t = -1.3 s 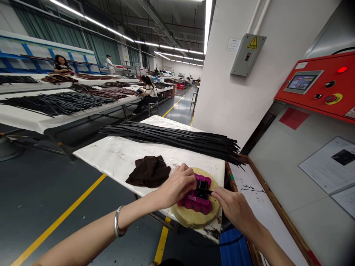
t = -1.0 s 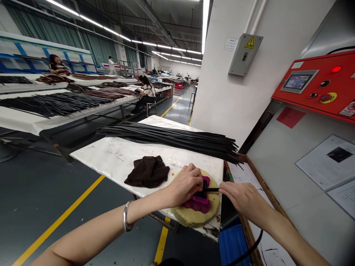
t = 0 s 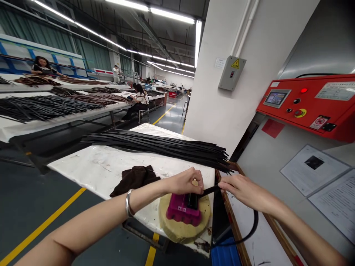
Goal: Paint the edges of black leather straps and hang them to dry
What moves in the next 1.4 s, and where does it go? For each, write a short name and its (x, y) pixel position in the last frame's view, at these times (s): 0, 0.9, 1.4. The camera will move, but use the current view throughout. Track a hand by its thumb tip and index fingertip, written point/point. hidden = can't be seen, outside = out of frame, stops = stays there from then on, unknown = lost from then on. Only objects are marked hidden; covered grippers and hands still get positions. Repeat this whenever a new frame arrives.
black leather strap: (214, 189) (198, 201) (195, 200)
left hand: (201, 193)/(202, 194) (154, 193)/(161, 184) (155, 196)/(162, 188)
right hand: (220, 182)/(227, 195) (204, 203)/(200, 207) (201, 202)/(198, 206)

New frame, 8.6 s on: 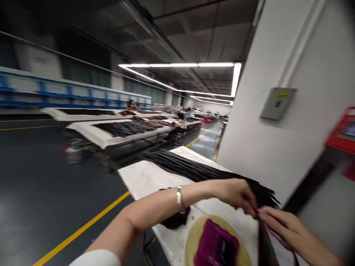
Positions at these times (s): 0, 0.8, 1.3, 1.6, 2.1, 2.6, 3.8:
black leather strap: (261, 225) (239, 255) (237, 256) (240, 258) (244, 264) (251, 254) (242, 256)
left hand: (254, 221)/(253, 217) (225, 240)/(219, 243) (220, 240)/(215, 242) (222, 240)/(217, 244) (226, 247)/(225, 253) (236, 256)/(234, 257) (205, 189)/(204, 193)

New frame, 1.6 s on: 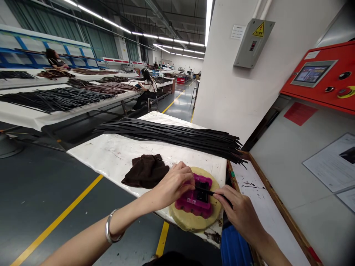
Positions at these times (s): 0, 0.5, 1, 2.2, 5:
black leather strap: (210, 193) (213, 195) (218, 188) (211, 192) hidden
left hand: (195, 187)/(191, 190) (199, 190)/(197, 194) (206, 193)/(205, 194) (174, 150)/(175, 154) unknown
right hand: (217, 195)/(214, 196) (223, 197)/(219, 199) (234, 184)/(233, 191) (218, 194)/(212, 194) unknown

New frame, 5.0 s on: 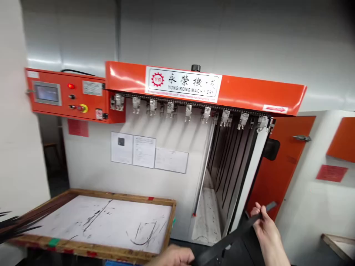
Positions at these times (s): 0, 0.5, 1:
black leather strap: (233, 236) (224, 173) (232, 176)

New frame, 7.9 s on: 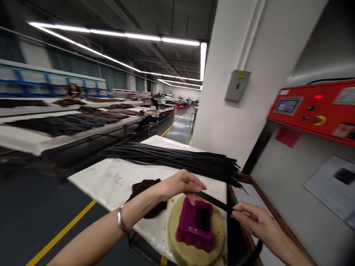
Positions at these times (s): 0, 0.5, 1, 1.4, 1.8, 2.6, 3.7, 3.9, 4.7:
black leather strap: (217, 202) (216, 215) (209, 216) (214, 220) (211, 218) (219, 214) (212, 217) (210, 219) (222, 224)
left hand: (207, 189)/(207, 190) (206, 210)/(202, 210) (196, 211)/(193, 215) (200, 212)/(197, 217) (197, 211)/(194, 216) (213, 220)/(211, 220) (172, 182)/(172, 178) (166, 190)/(166, 186) (166, 195)/(166, 190)
right hand: (233, 212)/(237, 223) (220, 215)/(221, 226) (217, 219)/(215, 226) (222, 221)/(219, 227) (218, 221)/(215, 225) (230, 204)/(232, 214) (217, 220)/(213, 221) (216, 221)/(211, 223) (229, 228)/(224, 229)

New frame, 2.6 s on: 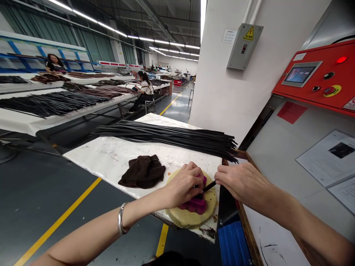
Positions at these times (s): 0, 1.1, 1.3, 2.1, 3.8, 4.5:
black leather strap: (210, 186) (203, 189) (201, 191) (213, 194) hidden hidden
left hand: (204, 192)/(202, 192) (162, 159)/(164, 156) (158, 167)/(159, 163) (157, 171)/(159, 167) unknown
right hand: (221, 178)/(222, 186) (208, 191)/(204, 192) (207, 193)/(203, 194) (219, 197)/(215, 198) unknown

